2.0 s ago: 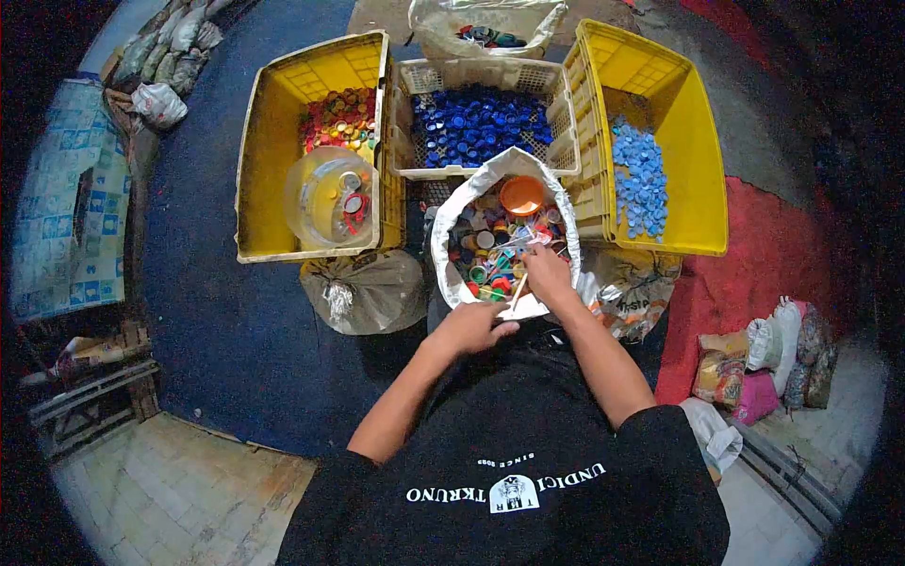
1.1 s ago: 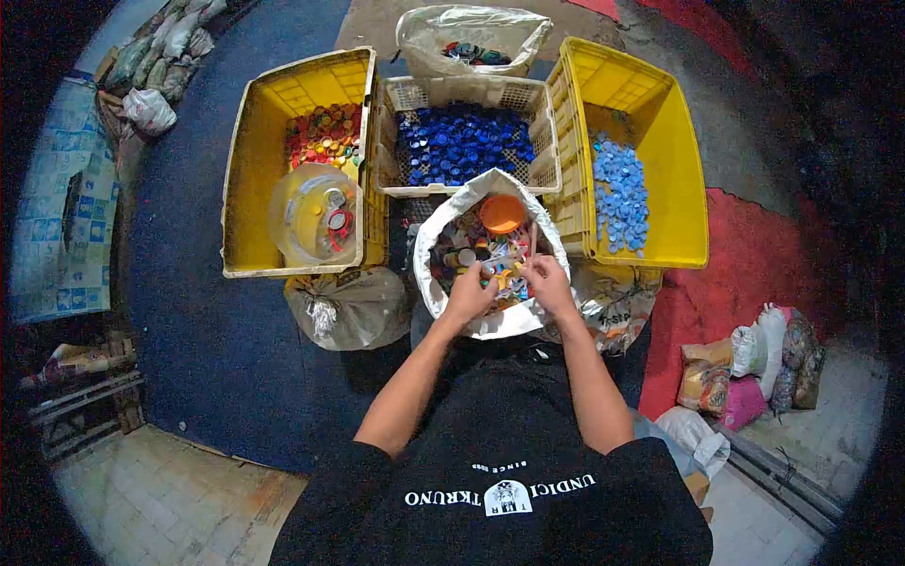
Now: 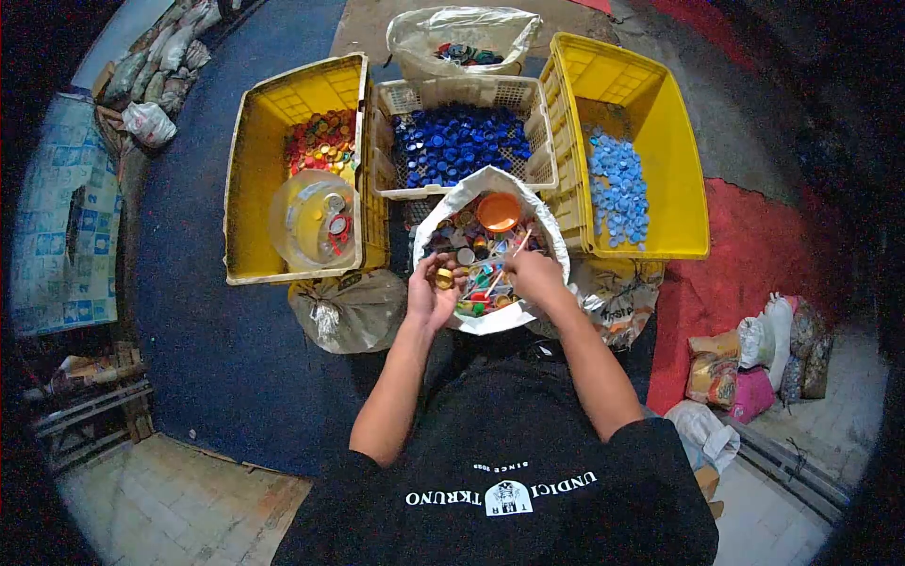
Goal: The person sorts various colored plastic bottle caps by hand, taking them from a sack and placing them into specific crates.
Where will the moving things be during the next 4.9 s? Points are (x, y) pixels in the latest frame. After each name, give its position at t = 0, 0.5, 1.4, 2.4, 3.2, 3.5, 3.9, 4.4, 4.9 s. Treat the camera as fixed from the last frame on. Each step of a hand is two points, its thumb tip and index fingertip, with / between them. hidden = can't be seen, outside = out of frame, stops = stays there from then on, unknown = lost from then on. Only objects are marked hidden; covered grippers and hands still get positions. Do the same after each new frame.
bunch of gold bottle caps: (444, 279) (443, 295) (454, 294) (440, 269) hidden hidden hidden hidden hidden
left hand: (432, 254)/(444, 258) (431, 271)/(443, 274) (445, 270)/(458, 274) (421, 252)/(443, 249) (485, 301)/(483, 288) (500, 343)/(488, 336) (482, 294)/(472, 296) (471, 317)/(462, 316) (462, 329)/(459, 325)
right hand: (518, 274)/(515, 272) (513, 271)/(510, 268) (511, 275)/(504, 269) (446, 267)/(448, 243) (506, 276)/(504, 266) (498, 293)/(497, 292) (513, 287)/(518, 290) (499, 290)/(498, 282) (488, 275)/(491, 273)

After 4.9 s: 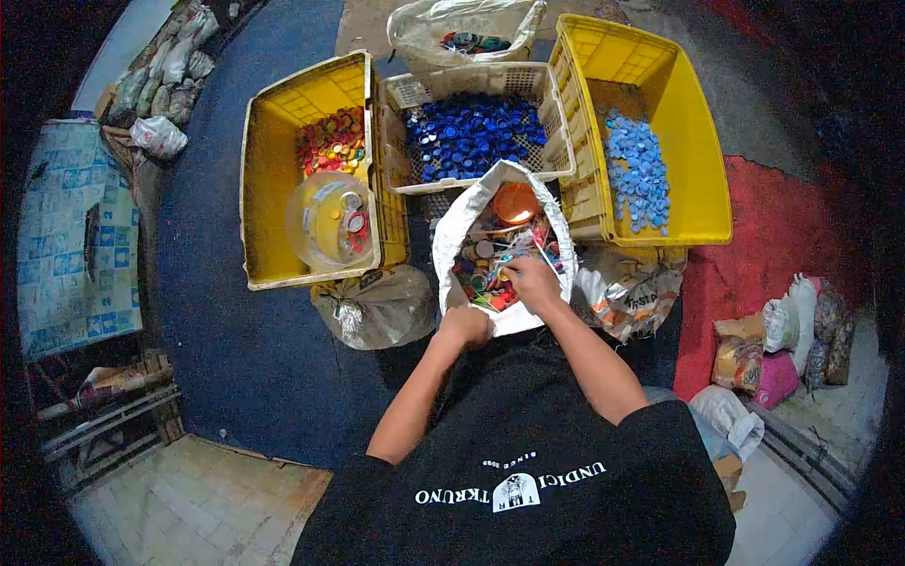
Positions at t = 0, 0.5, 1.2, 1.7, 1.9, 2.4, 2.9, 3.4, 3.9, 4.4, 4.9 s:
bunch of yellow bottle caps: (505, 275) (541, 260) (546, 265) (468, 253) (346, 159) hidden hidden hidden hidden hidden hidden
left hand: (484, 324)/(481, 319) (485, 294)/(481, 294) (500, 283)/(493, 281) (418, 252)/(432, 248) (289, 186)/(314, 170) (467, 297)/(465, 279) (496, 333)/(481, 334) (494, 319)/(481, 318) (470, 315)/(468, 313) (469, 325)/(466, 323) (468, 320)/(460, 317)
right hand: (507, 269)/(510, 267) (544, 256)/(527, 259) (547, 256)/(540, 249) (473, 228)/(459, 237) (371, 130)/(371, 136) (537, 248)/(536, 242) (514, 274)/(508, 270) (538, 250)/(541, 244) (523, 265)/(518, 258) (501, 290)/(497, 283) (497, 280)/(499, 277)

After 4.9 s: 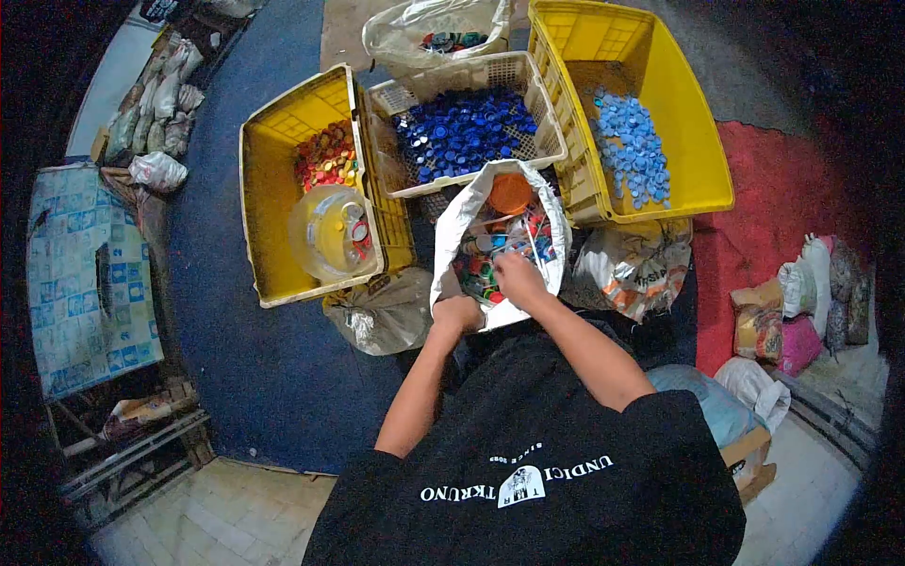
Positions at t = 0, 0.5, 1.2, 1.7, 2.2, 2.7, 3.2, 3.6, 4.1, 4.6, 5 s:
bunch of green bottle caps: hidden (506, 263) (505, 263) (501, 264) (528, 253) (528, 259) (528, 265) (524, 263) (499, 261) (287, 147) hidden
left hand: (476, 314)/(469, 312) (479, 303)/(471, 300) (478, 299)/(467, 282) (479, 289)/(472, 287) (489, 264)/(480, 260) (471, 295)/(463, 285) (467, 282)/(461, 276) (470, 271)/(459, 271) (429, 262)/(453, 256) (317, 229)/(325, 218) (446, 276)/(419, 266)
right hand: (499, 271)/(501, 268) (509, 260)/(506, 255) (506, 267)/(503, 263) (506, 268)/(502, 264) (527, 242)/(522, 244) (492, 273)/(487, 266) (522, 254)/(517, 256) (524, 254)/(516, 249) (500, 233)/(484, 247) (409, 174)/(410, 173) (503, 257)/(501, 253)

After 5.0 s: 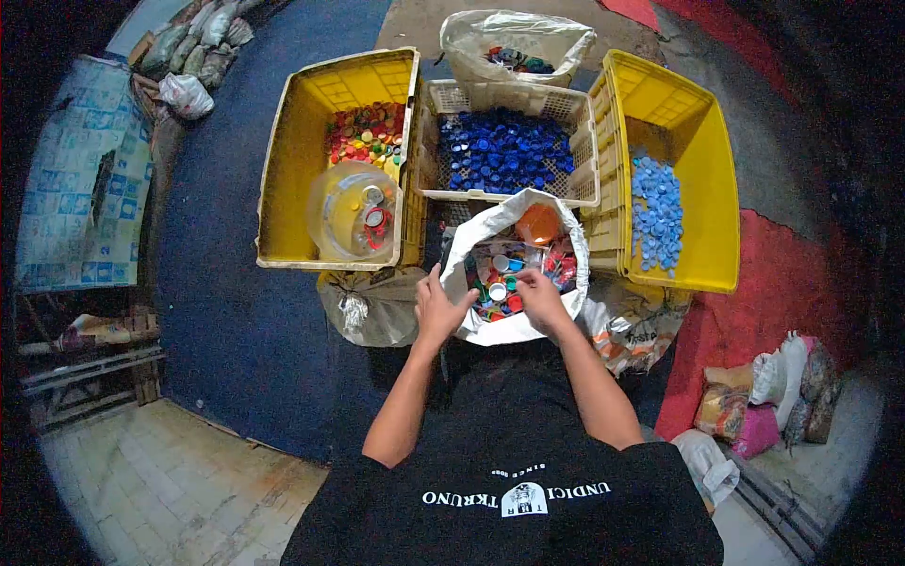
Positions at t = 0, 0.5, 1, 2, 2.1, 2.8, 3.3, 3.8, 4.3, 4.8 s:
bunch of light blue bottle caps: hidden hidden hidden (524, 262) (524, 262) (498, 278) (474, 293) (388, 291) (425, 294) (443, 295)
left hand: (462, 288)/(437, 271) (457, 278)/(450, 282) (456, 274)/(445, 267) (456, 305)/(443, 282) (454, 301)/(440, 269) (436, 309)/(428, 274) (475, 252)/(497, 278) (384, 264)/(404, 272) (420, 267)/(446, 275) (455, 271)/(461, 279)
right hand: (520, 284)/(518, 280) (493, 313)/(485, 291) (532, 293)/(521, 288) (508, 283)/(511, 275) (512, 287)/(514, 278) (522, 269)/(525, 262) (482, 302)/(491, 288) (514, 278)/(518, 268) (481, 288)/(492, 269) (530, 261)/(532, 254)

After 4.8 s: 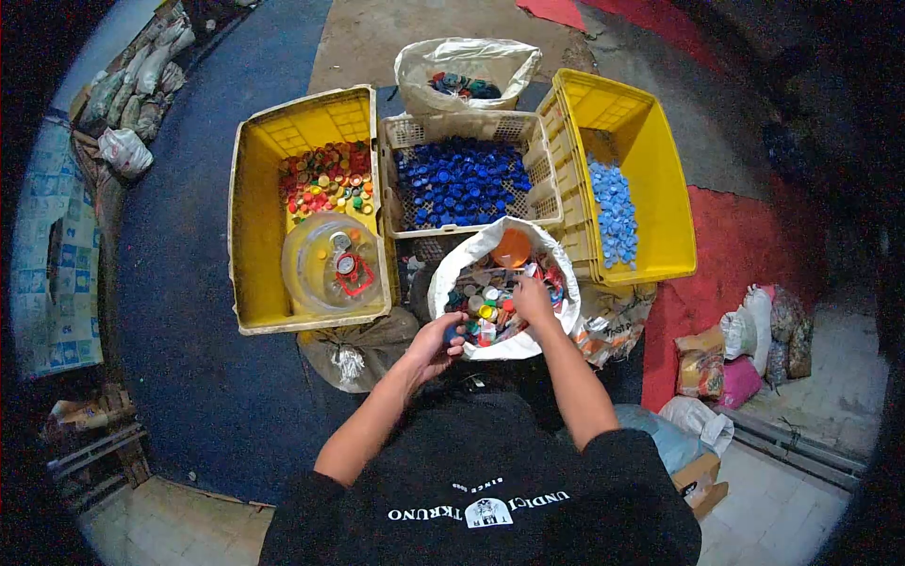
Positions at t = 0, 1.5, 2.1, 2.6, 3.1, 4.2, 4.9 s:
bunch of light blue bottle caps: (452, 337) (547, 278) hidden hidden hidden hidden hidden
bunch of red bottle caps: hidden hidden hidden hidden hidden (570, 337) (536, 311)
left hand: (460, 313)/(466, 319) (543, 239)/(566, 267) (446, 255)/(457, 252) (453, 322)/(437, 313) (449, 329)/(440, 321) (521, 326)/(521, 319) (498, 308)/(491, 301)
right hand: (515, 286)/(515, 278) (556, 294)/(559, 286) (561, 321)/(562, 311) (460, 309)/(460, 301) (465, 347)/(464, 327) (578, 334)/(584, 325) (531, 312)/(533, 311)

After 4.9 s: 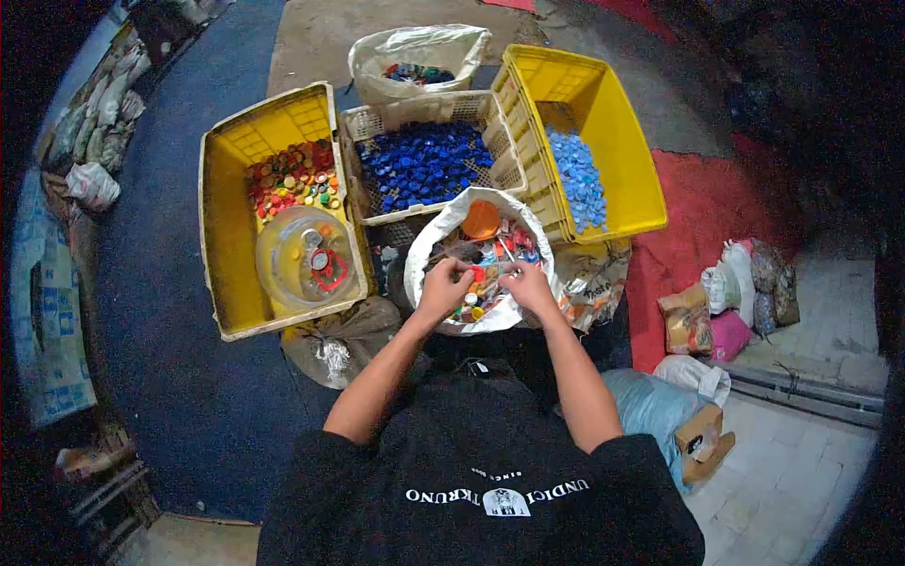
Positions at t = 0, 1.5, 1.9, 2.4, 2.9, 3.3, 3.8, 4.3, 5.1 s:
bunch of red bottle caps: (512, 275) (404, 256) (251, 169) hidden hidden hidden hidden hidden hidden
red bottle cap: (477, 275) (368, 257) hidden hidden hidden hidden hidden hidden hidden
yellow bottle cap: hidden hidden hidden hidden hidden hidden hidden (474, 238) (517, 266)
left hand: (472, 274)/(465, 269) (350, 248)/(366, 246) (247, 239)/(255, 222) (399, 291)/(391, 276) (423, 288)/(407, 266) (427, 293)/(407, 279) (433, 300)/(415, 290) (426, 298)/(399, 281) (491, 283)/(488, 267)
right hand: (507, 275)/(509, 275) (403, 228)/(392, 238) (350, 183)/(355, 180) (457, 305)/(459, 295) (449, 306)/(452, 299) (441, 241)/(441, 232) (453, 238)/(456, 237) (472, 247)/(476, 232) (523, 264)/(512, 258)

